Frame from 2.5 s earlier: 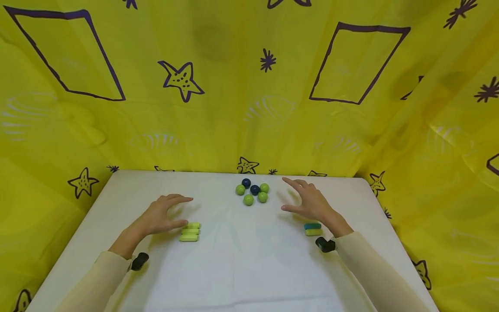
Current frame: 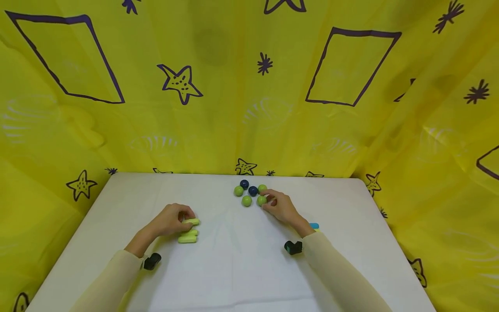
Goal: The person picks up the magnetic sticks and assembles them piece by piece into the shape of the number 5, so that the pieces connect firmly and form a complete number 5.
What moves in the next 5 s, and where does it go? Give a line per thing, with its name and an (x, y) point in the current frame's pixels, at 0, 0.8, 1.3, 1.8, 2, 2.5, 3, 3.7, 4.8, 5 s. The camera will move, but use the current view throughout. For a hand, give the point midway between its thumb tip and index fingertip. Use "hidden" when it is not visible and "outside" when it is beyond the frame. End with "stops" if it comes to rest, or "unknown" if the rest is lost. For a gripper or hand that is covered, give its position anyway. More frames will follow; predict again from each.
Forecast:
light green magnetic stick: (191, 222) (212, 216) (228, 217) (241, 218) (243, 219) (249, 219) stops
green magnetic ball: (261, 200) (261, 209) (260, 215) (260, 218) (261, 219) (262, 218) (263, 217) stops
left hand: (195, 224) (218, 219) (234, 219) (247, 220) (250, 220) (255, 220) (256, 219) (249, 201) stops
right hand: (265, 201) (265, 211) (264, 216) (264, 219) (264, 219) (265, 219) stops

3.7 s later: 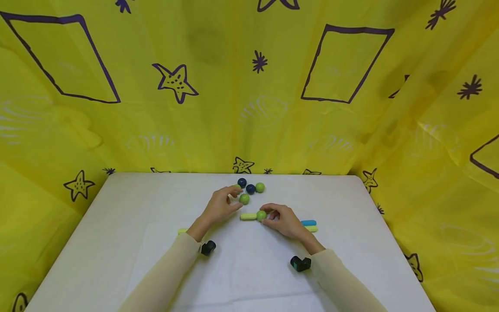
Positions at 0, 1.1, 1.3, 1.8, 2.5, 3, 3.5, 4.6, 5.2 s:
light green magnetic stick: (249, 217) (250, 216) (250, 216) (250, 211) (250, 211) (250, 210) (248, 208) (245, 200) (245, 200)
green magnetic ball: (261, 216) (263, 216) (263, 215) (262, 210) (262, 210) (262, 210) (260, 207) (257, 200) (257, 199)
green magnetic ball: (244, 198) (244, 198) (242, 200) (236, 207) (237, 211) (237, 211) (235, 208) (233, 200) (232, 200)
left hand: (247, 199) (249, 200) (247, 201) (240, 208) (240, 212) (240, 212) (239, 209) (236, 200) (225, 204)
right hand: (265, 217) (266, 217) (266, 216) (266, 211) (265, 211) (266, 211) (264, 207) (260, 199) (260, 199)

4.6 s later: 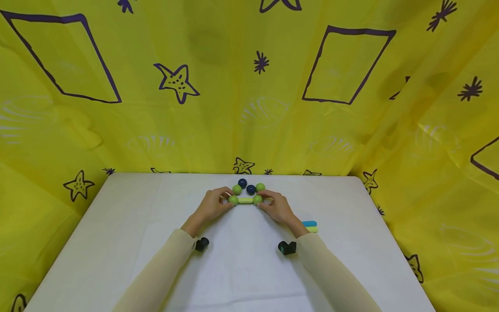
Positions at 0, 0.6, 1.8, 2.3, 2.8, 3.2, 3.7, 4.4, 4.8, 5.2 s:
light green magnetic stick: (184, 232) (184, 232) (184, 232) (189, 231) (188, 234) (188, 235) (194, 228) (211, 220) (220, 216) (228, 212)
left hand: (237, 201) (226, 204) (196, 228) (194, 230) (195, 236) (194, 238) (200, 229) (217, 217) (225, 215) (233, 212)

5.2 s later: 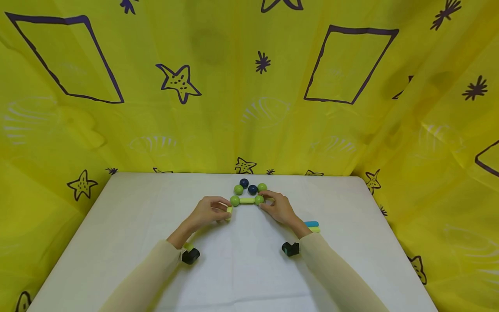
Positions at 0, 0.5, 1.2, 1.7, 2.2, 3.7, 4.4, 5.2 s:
left hand: (234, 212) (239, 213) (240, 210) (241, 213) (241, 214) (236, 213) (238, 193) (243, 189)

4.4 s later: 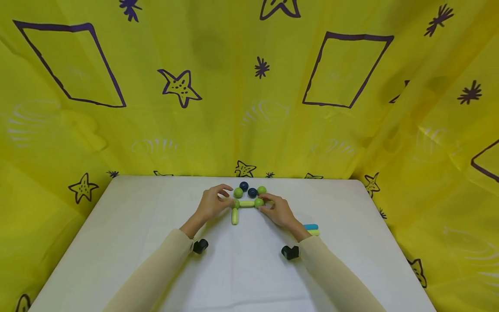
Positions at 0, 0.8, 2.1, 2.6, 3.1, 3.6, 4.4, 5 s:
green magnetic ball: (239, 192) (238, 192) (237, 192) (231, 196) (229, 208) (231, 226) (230, 229) (228, 231)
left hand: (237, 196) (243, 192) (242, 192) (236, 196) (233, 209) (235, 227) (234, 230) (232, 232)
right hand: (262, 203) (262, 203) (262, 203) (262, 203) (262, 203) (262, 203) (261, 200) (242, 210)

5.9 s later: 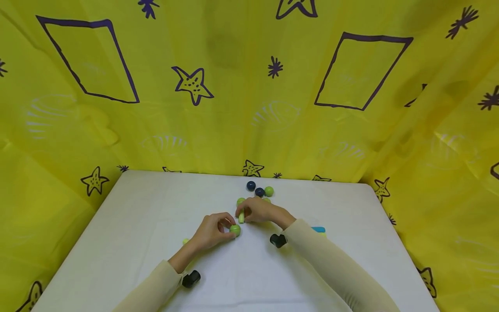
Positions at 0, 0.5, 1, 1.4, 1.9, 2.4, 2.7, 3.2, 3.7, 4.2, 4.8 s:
right hand: (244, 220) (245, 216) (244, 216) (245, 218) (245, 218) (245, 218) (248, 216) (267, 209) (288, 212) (307, 219) (318, 229)

